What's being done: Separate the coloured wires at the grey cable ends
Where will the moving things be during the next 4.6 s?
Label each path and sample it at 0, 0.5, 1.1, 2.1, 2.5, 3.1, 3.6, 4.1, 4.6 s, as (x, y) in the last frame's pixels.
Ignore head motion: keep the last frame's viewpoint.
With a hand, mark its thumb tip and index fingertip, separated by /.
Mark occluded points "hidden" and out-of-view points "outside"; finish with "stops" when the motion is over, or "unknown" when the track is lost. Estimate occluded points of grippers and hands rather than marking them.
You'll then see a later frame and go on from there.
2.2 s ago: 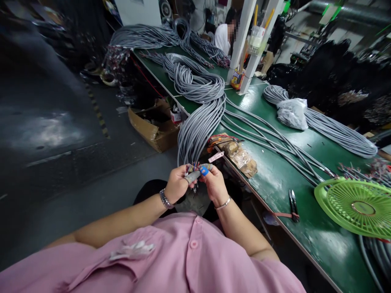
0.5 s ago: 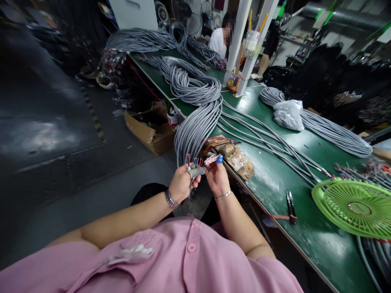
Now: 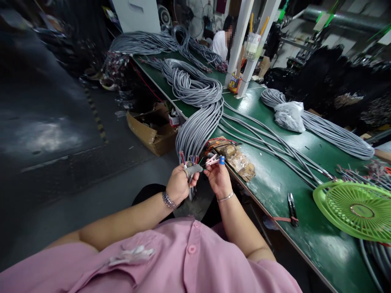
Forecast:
grey cable with coloured wire ends: (192, 167) (194, 168) (181, 183) (189, 203) (188, 195) (191, 177) (193, 181) stops
left hand: (197, 167)/(195, 169) (198, 169)/(197, 170) (191, 174)/(196, 173) (195, 208)/(192, 210) (194, 199)/(192, 201) (196, 179)/(197, 182) (197, 185)/(195, 190) (199, 185)/(195, 192) (197, 183)/(194, 188)
right hand: (221, 157)/(212, 159) (221, 156)/(213, 159) (219, 172)/(214, 170) (196, 201)/(195, 198) (194, 194)/(195, 193) (202, 184)/(204, 188) (199, 179)/(199, 175) (198, 180)/(199, 178) (201, 177)/(201, 176)

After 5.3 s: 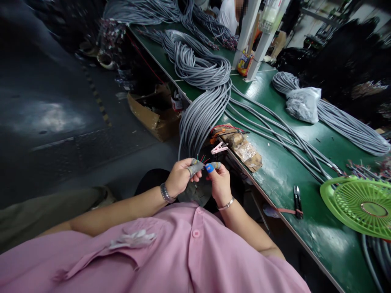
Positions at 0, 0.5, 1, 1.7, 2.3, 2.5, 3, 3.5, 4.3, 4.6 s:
grey cable with coloured wire ends: (199, 166) (197, 164) (203, 158) (204, 161) (205, 159) (206, 160) (202, 158) (205, 159) (202, 160) (201, 158)
left hand: (201, 167)/(200, 173) (199, 164)/(199, 167) (207, 159)/(206, 162) (208, 160)/(205, 164) (210, 158)/(207, 162) (210, 159)/(207, 163) (206, 158)/(203, 162) (210, 159)/(208, 163) (206, 161)/(203, 164) (204, 158)/(203, 160)
right hand: (208, 166)/(209, 168) (222, 161)/(215, 165) (228, 145)/(217, 146) (228, 145)/(220, 148) (225, 144)/(218, 150) (225, 144)/(217, 149) (226, 146)/(219, 148) (225, 145)/(218, 146) (230, 143)/(218, 148) (225, 147)/(219, 150)

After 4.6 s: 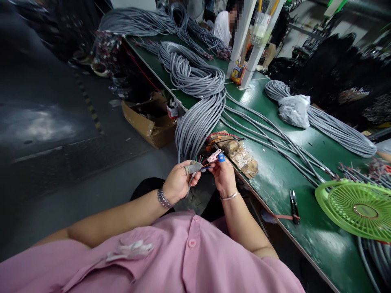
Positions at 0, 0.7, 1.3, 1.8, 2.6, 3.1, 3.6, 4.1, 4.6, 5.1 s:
grey cable with coloured wire ends: (197, 167) (199, 167) (198, 166) (200, 167) (199, 175) (197, 169) (201, 168) stops
left hand: (200, 167)/(199, 169) (201, 168)/(201, 170) (201, 166)/(199, 168) (203, 167)/(201, 169) (204, 177)/(201, 180) (201, 170)/(199, 173) (206, 168)/(205, 170) (204, 171)/(201, 174) (205, 168)/(202, 170) (206, 169)/(203, 171)
right hand: (220, 154)/(215, 158) (225, 152)/(215, 156) (224, 156)/(216, 159) (224, 152)/(214, 155) (206, 170)/(208, 171) (226, 156)/(214, 161) (223, 152)/(214, 157) (222, 154)/(214, 156) (223, 152)/(212, 155) (223, 151)/(214, 157)

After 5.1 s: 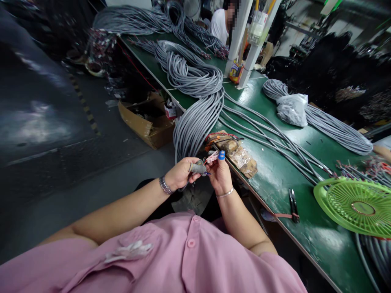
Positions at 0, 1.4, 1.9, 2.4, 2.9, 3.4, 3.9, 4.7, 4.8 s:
grey cable with coloured wire ends: (200, 168) (194, 172) (190, 170) (195, 168) (197, 168) (194, 170) (198, 166) stops
left hand: (205, 169)/(202, 171) (199, 172)/(197, 175) (196, 168)/(195, 169) (201, 166)/(200, 169) (203, 167)/(202, 170) (199, 169)/(198, 172) (202, 166)/(202, 169) stops
right hand: (222, 151)/(213, 157) (206, 169)/(206, 172) (202, 174)/(203, 178) (222, 153)/(211, 157) (223, 151)/(213, 153) (220, 154)/(213, 155) (222, 151)/(212, 153) (220, 155)/(213, 157) (219, 155)/(213, 157)

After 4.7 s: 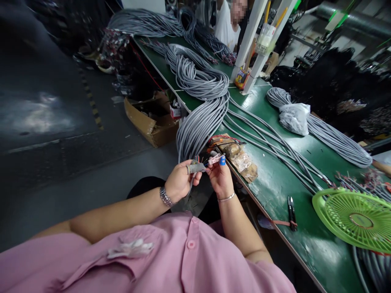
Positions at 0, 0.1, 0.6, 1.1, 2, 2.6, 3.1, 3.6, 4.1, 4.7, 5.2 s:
grey cable with coloured wire ends: (197, 167) (198, 167) (199, 167) (197, 167) (198, 172) (196, 177) (196, 180) (202, 189) (213, 189) (204, 185) (204, 185)
left hand: (201, 166)/(201, 169) (203, 166)/(202, 169) (204, 167)/(203, 170) (202, 167)/(199, 170) (203, 175)/(201, 177) (204, 176)/(202, 177) (204, 180)/(202, 181) (205, 191)/(205, 193) (208, 194)/(209, 192) (210, 185)/(207, 191) (210, 187)/(208, 190)
right hand: (222, 157)/(215, 159) (222, 157)/(215, 159) (223, 157)/(216, 158) (222, 157)/(215, 160) (212, 170)/(210, 172) (208, 181)/(210, 175) (213, 177)/(210, 174) (216, 175)/(215, 176) (216, 188)/(217, 183) (213, 186)/(212, 183) (212, 182)/(212, 183)

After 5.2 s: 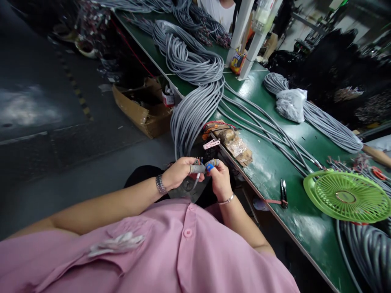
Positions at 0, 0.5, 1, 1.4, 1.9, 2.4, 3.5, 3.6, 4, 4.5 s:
grey cable with coloured wire ends: (199, 168) (195, 161) (195, 155) (196, 153) stops
left hand: (205, 170)/(203, 173) (200, 162)/(199, 166) (199, 156)/(198, 157) (202, 154)/(201, 156) (202, 153)/(199, 156) (202, 153)/(200, 157) (204, 152)/(200, 156) (203, 153)/(200, 155) (197, 153)/(195, 155) (201, 150)/(198, 152)
right hand: (207, 165)/(208, 167) (204, 158)/(205, 159) (220, 144)/(209, 147) (217, 141)/(211, 145) (217, 141)/(211, 145) (219, 140)/(210, 144) (216, 140)/(211, 143) (216, 141)/(211, 144) stops

